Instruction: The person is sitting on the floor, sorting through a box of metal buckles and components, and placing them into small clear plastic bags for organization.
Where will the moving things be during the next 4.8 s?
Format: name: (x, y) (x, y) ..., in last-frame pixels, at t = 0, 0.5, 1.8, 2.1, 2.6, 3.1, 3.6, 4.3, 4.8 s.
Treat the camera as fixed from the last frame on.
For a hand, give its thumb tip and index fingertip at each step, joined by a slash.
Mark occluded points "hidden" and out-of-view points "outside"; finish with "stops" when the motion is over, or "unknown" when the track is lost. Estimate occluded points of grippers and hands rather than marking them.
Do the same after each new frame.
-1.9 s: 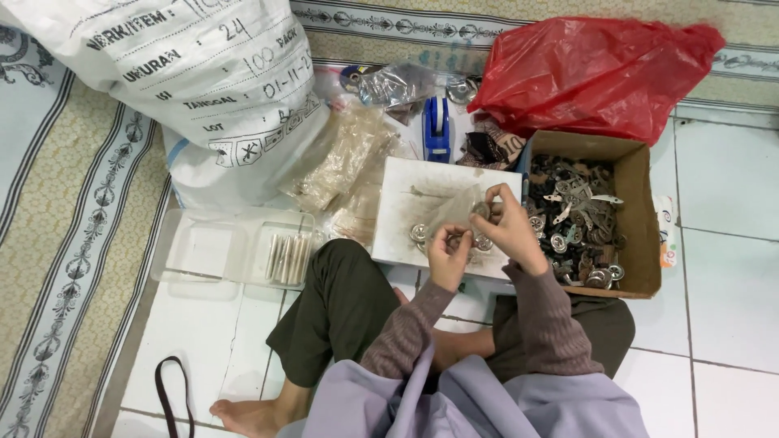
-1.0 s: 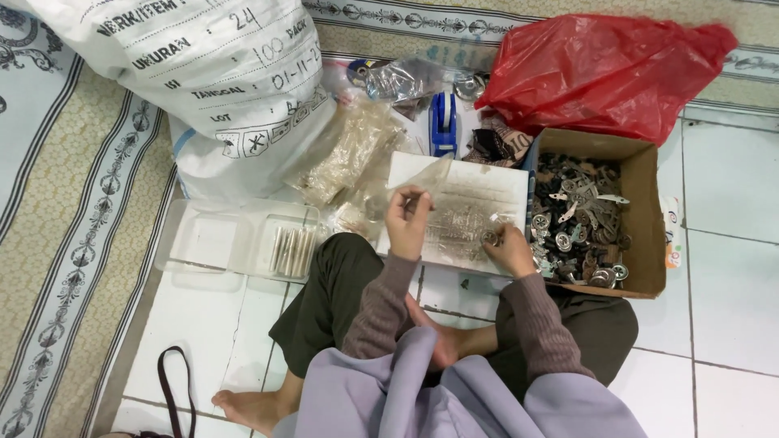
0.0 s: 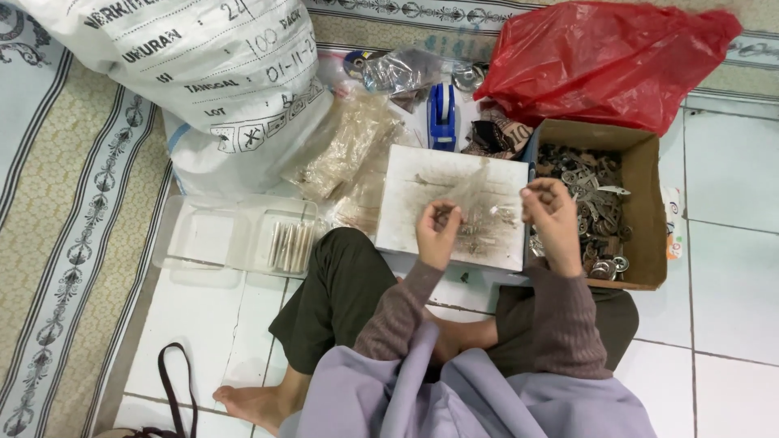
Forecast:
clear plastic bag: (481, 204) (470, 202) (529, 147) (521, 156) (490, 152) (451, 152) (461, 156) (503, 195) (508, 193)
left hand: (458, 209)/(454, 208) (455, 196)/(451, 191) (475, 225)/(478, 210) (468, 223)/(480, 212) (452, 216)/(461, 201) (473, 230)/(475, 223) (475, 237)/(474, 224) (479, 227)/(462, 200) (475, 226)/(470, 216)
right hand: (524, 192)/(529, 186) (469, 241)/(492, 185) (508, 204)/(514, 207) (521, 200)/(519, 201) (498, 224)/(490, 207) (497, 225)/(494, 213) (493, 240)/(494, 210) (491, 244)/(486, 228) (495, 229)/(489, 208)

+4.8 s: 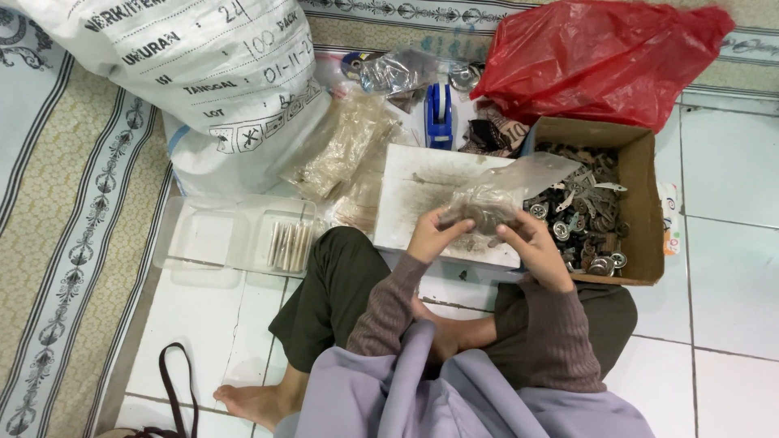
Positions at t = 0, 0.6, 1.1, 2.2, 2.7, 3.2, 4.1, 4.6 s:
clear plastic bag: (508, 191) (504, 193) (529, 165) (474, 167) (496, 182) (491, 192) (474, 222) (475, 227)
left hand: (475, 224)/(469, 214) (482, 237)/(472, 213) (472, 233)/(469, 220) (466, 219)/(466, 208) (461, 209)/(468, 206) (453, 214)/(455, 210) (458, 215)/(453, 211) (463, 214)/(456, 212)
right hand: (494, 227)/(488, 206) (492, 230)/(496, 214) (497, 232)/(499, 208) (499, 216)/(487, 210) (507, 205)/(498, 198) (501, 210)/(494, 199) (499, 222)/(486, 220) (511, 220)/(495, 216)

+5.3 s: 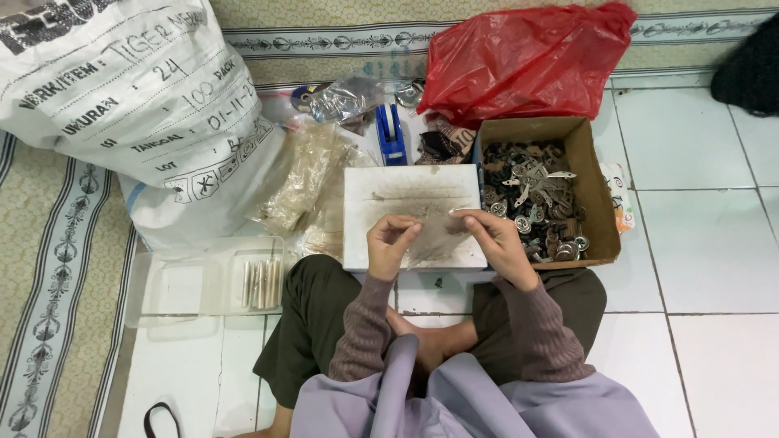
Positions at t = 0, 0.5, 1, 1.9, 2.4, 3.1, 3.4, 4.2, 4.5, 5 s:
clear plastic bag: (436, 237) (434, 230) (437, 216) (441, 210) (440, 214) (429, 222) (429, 222) (434, 218) (436, 214) (428, 213)
left hand: (420, 227)/(413, 227) (423, 231)/(422, 227) (419, 247)/(420, 243) (414, 235)/(398, 220) (420, 245)/(409, 225) (418, 239)/(405, 220) (418, 238)/(405, 221) (417, 241)/(403, 223) (418, 241)/(403, 221) (427, 241)/(390, 218)
right hand: (466, 219)/(450, 214) (463, 209)/(443, 207) (478, 182)/(462, 180) (480, 178)/(481, 172) (398, 243)/(395, 223) (429, 199)/(433, 177) (434, 192)/(447, 173) (460, 197)/(473, 181) (463, 209)/(474, 187) (442, 198)/(443, 191)

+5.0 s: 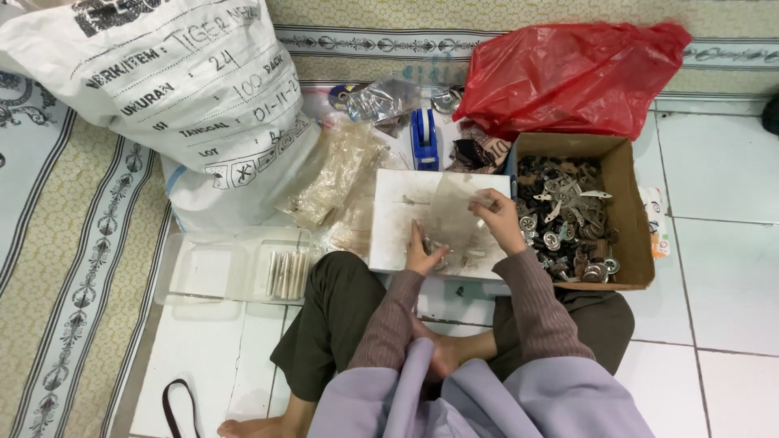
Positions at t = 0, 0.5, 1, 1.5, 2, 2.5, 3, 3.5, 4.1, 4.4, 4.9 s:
clear plastic bag: (453, 219) (452, 231) (456, 232) (459, 234) (460, 229) (463, 234) (461, 235) (460, 233) (461, 242) (462, 236) (468, 236)
left hand: (449, 247)/(413, 221) (429, 216)/(434, 207) (429, 218)/(435, 222) (441, 223)/(436, 223) (443, 224)/(438, 208) (429, 214)/(439, 219) (440, 234)/(438, 225) (437, 217)/(442, 210) (435, 235)/(443, 233) (443, 229)/(447, 221) (443, 224)/(453, 220)
right hand: (469, 205)/(471, 198) (471, 214)/(468, 206) (490, 211)/(484, 208) (489, 211)/(481, 212) (489, 218)/(490, 213) (506, 224)/(503, 228) (500, 239)/(492, 230) (493, 221)/(490, 216) (513, 234)/(490, 234) (493, 231)/(486, 224) (504, 229)/(496, 230)

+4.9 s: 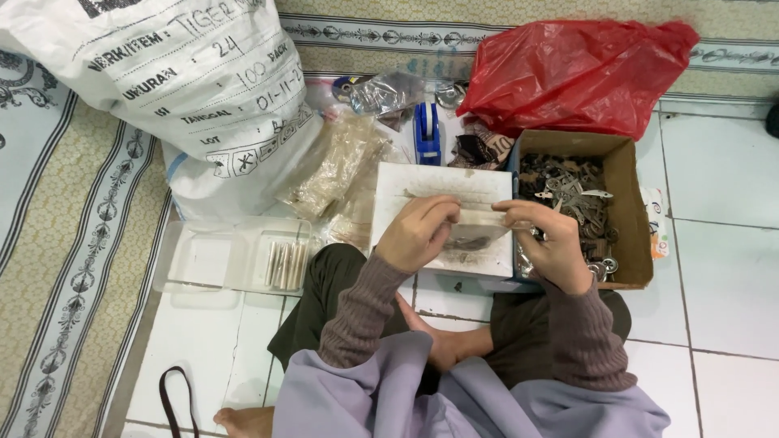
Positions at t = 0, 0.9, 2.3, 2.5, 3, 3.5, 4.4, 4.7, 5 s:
clear plastic bag: (475, 227) (473, 231) (471, 244) (475, 246) (466, 242) (468, 237) (477, 236) stops
left hand: (450, 214)/(461, 210) (451, 221)/(460, 210) (477, 255)/(456, 180) (469, 246)/(473, 257) (456, 214)/(463, 224) (454, 220)/(465, 235) (455, 223)/(468, 225) (463, 231)/(473, 233) (455, 223)/(465, 241)
right hand: (511, 221)/(503, 222) (509, 224)/(504, 218) (485, 241)/(476, 233) (489, 237)/(482, 227) (490, 217)/(471, 213) (486, 230)/(476, 199) (527, 211)/(509, 178) (528, 199)/(503, 192) (479, 235)/(482, 206)

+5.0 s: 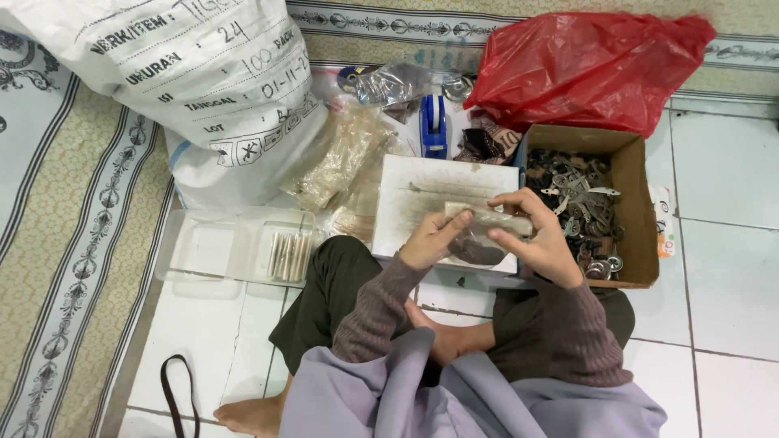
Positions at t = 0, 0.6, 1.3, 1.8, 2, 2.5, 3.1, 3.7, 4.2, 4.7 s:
clear plastic bag: (483, 235) (472, 251) (474, 231) (477, 230) (475, 228) (461, 218) (458, 218) stops
left hand: (461, 219)/(470, 238) (467, 227)/(479, 221) (461, 215)/(479, 198) (468, 225)/(474, 196) (471, 222)/(478, 211) (456, 208)/(443, 186) (428, 220)/(417, 203) (430, 223)/(423, 204) stops
right hand: (485, 233)/(489, 203) (498, 227)/(485, 235) (511, 220)/(490, 204) (506, 211)/(495, 210) (501, 209)/(492, 208) (487, 202)/(476, 208) (449, 218)/(446, 226) (450, 219)/(460, 219) (421, 223)/(418, 202) (462, 192)/(462, 172)

